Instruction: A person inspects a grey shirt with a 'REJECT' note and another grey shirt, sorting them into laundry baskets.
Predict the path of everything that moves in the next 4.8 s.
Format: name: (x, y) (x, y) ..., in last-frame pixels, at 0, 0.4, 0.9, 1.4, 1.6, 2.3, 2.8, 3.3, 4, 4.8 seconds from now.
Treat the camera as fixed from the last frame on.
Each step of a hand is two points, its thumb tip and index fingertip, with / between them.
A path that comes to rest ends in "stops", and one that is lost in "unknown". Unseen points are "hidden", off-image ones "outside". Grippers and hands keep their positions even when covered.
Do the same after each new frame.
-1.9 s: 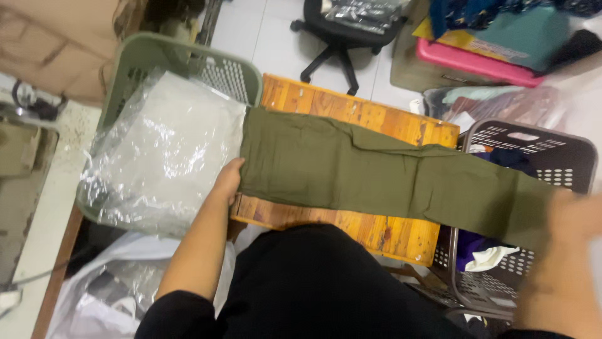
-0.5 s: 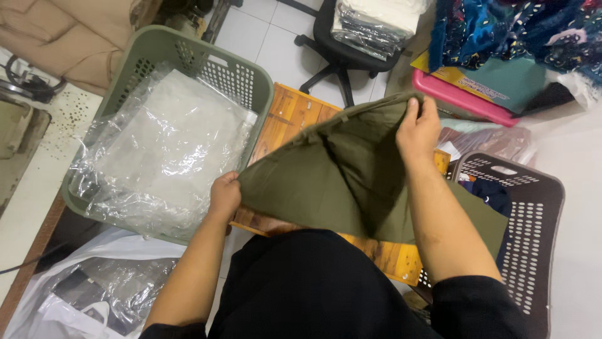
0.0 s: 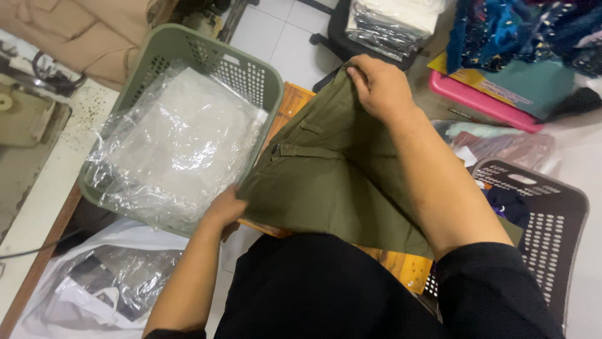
olive green trousers: (346, 169) (347, 170) (360, 177) (364, 186) (366, 189) (362, 203) (382, 181) (387, 187) (392, 183) (363, 216)
left hand: (244, 205)/(246, 194) (281, 150)/(283, 136) (297, 158)/(306, 157) (318, 186)/(313, 158) (320, 185)/(312, 167) (309, 161)/(307, 164) (298, 150)/(307, 155) (303, 173)/(311, 160) (309, 173)/(308, 161) (281, 151)/(281, 146)
right hand: (351, 72)/(350, 67) (355, 83)/(355, 77) (402, 89)/(398, 84) (411, 103)/(406, 100) (416, 108)/(411, 105) (353, 144)/(353, 144) (312, 175)/(310, 164) (313, 180)/(311, 168) (320, 181)/(320, 179) (364, 202)/(360, 196)

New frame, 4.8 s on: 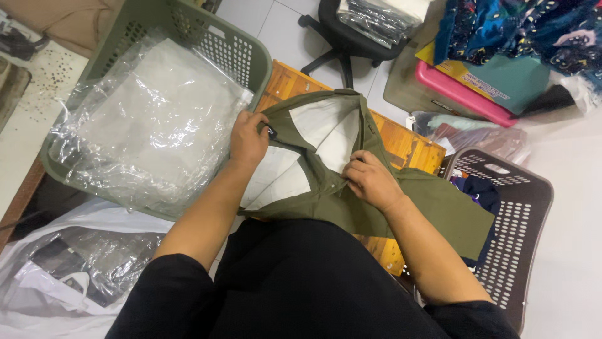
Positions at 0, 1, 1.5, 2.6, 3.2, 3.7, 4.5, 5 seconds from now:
olive green trousers: (348, 198) (334, 171) (353, 183) (366, 189) (391, 162) (345, 169) (345, 168) (354, 167)
left hand: (266, 129)/(266, 124) (250, 129)/(244, 126) (340, 123)/(353, 111) (340, 115)/(335, 117) (324, 93)/(326, 62) (236, 152)/(222, 150) (238, 176)/(231, 172) (260, 185)/(249, 165)
right hand: (349, 185)/(345, 178) (436, 199)/(447, 181) (410, 234)/(416, 227) (474, 266)/(476, 256) (535, 180)/(552, 149) (433, 240)/(425, 255) (457, 278)/(458, 280) (473, 267)/(502, 280)

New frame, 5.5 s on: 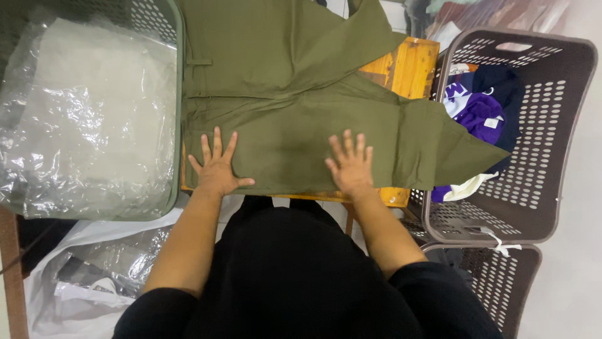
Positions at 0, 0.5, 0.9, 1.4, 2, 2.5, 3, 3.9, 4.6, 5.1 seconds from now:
olive green trousers: (306, 108) (298, 105) (300, 102) (296, 105) (298, 104) (282, 95) (287, 96) (306, 89) (334, 94) (321, 75)
left hand: (254, 183)/(238, 134) (247, 182)/(232, 132) (244, 181)/(227, 130) (220, 180)/(200, 144) (195, 155)/(190, 147) (89, 78)/(84, 70) (117, 105)/(110, 114) (205, 106)/(199, 103) (281, 125)/(287, 129) (242, 73)/(259, 76)
right hand: (330, 158)/(335, 137) (312, 145)/(321, 123) (308, 142)/(335, 119) (292, 180)/(313, 138) (312, 167)/(345, 141) (370, 168)/(381, 166) (434, 164)/(443, 163) (323, 141)/(345, 94) (379, 80)/(380, 64) (354, 89)/(372, 36)

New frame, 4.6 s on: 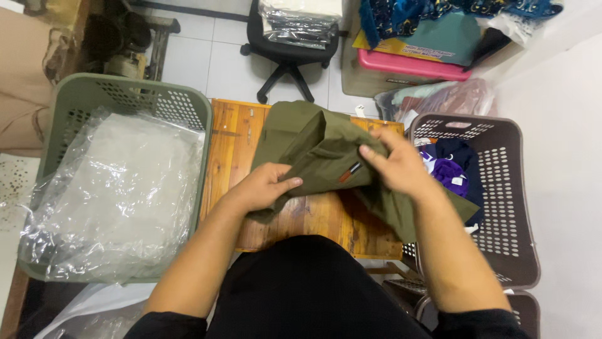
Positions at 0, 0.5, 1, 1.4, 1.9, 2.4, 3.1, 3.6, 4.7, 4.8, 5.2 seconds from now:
olive green trousers: (334, 160) (324, 148) (320, 152) (329, 140) (318, 163) (284, 140) (305, 131) (299, 143) (326, 171) (335, 171) (323, 166)
left hand: (297, 183)/(300, 186) (270, 148)/(281, 150) (246, 153)/(221, 110) (247, 152)/(251, 144) (242, 186)/(229, 173) (210, 157)/(199, 151) (233, 163)/(219, 129) (210, 142)/(199, 129) (262, 222)/(248, 180) (255, 214)/(238, 181) (239, 207)/(235, 202)
right hand: (363, 149)/(363, 140) (348, 155)/(355, 123) (379, 144)/(388, 149) (369, 67)/(382, 40) (359, 191)/(360, 162) (407, 94)/(417, 80) (312, 164)/(313, 165) (339, 136)/(338, 132) (375, 165)/(388, 167) (382, 164)/(397, 163) (333, 181)/(336, 169)

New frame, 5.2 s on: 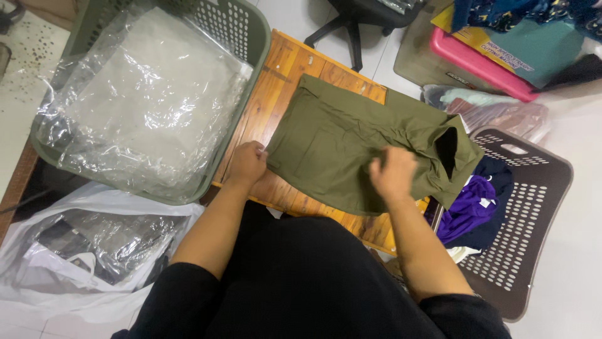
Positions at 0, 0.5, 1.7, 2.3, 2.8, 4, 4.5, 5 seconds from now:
olive green trousers: (367, 141) (376, 146) (390, 146) (391, 153) (384, 151) (367, 151) (358, 155) (423, 127)
left hand: (266, 154)/(263, 148) (268, 159)/(272, 151) (309, 118)/(303, 121) (354, 145)/(355, 145) (346, 156)/(360, 136) (282, 113)/(294, 100) (300, 133)/(294, 125) (386, 131)/(387, 130)
right hand: (377, 162)/(385, 151) (307, 173)/(304, 158) (329, 189)/(338, 176) (439, 139)/(439, 133) (415, 135)/(420, 134) (332, 192)/(328, 172) (409, 166)/(443, 169) (443, 179)/(516, 188)

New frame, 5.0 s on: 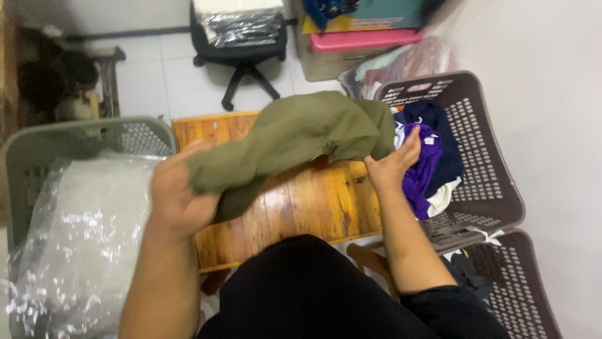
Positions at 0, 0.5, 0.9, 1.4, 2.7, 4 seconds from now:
olive green trousers: (296, 137) (206, 161) (217, 194) (238, 195) (507, 327) (487, 323)
left hand: (234, 172)/(236, 170) outside/(1, 178) (130, 211)/(144, 194) (287, 269)/(317, 238) (505, 305)/(481, 304) (456, 288)/(460, 282)
right hand: (364, 155)/(412, 129) (285, 177)/(283, 159) (252, 239)/(248, 167) (256, 197)/(262, 157) outside outside

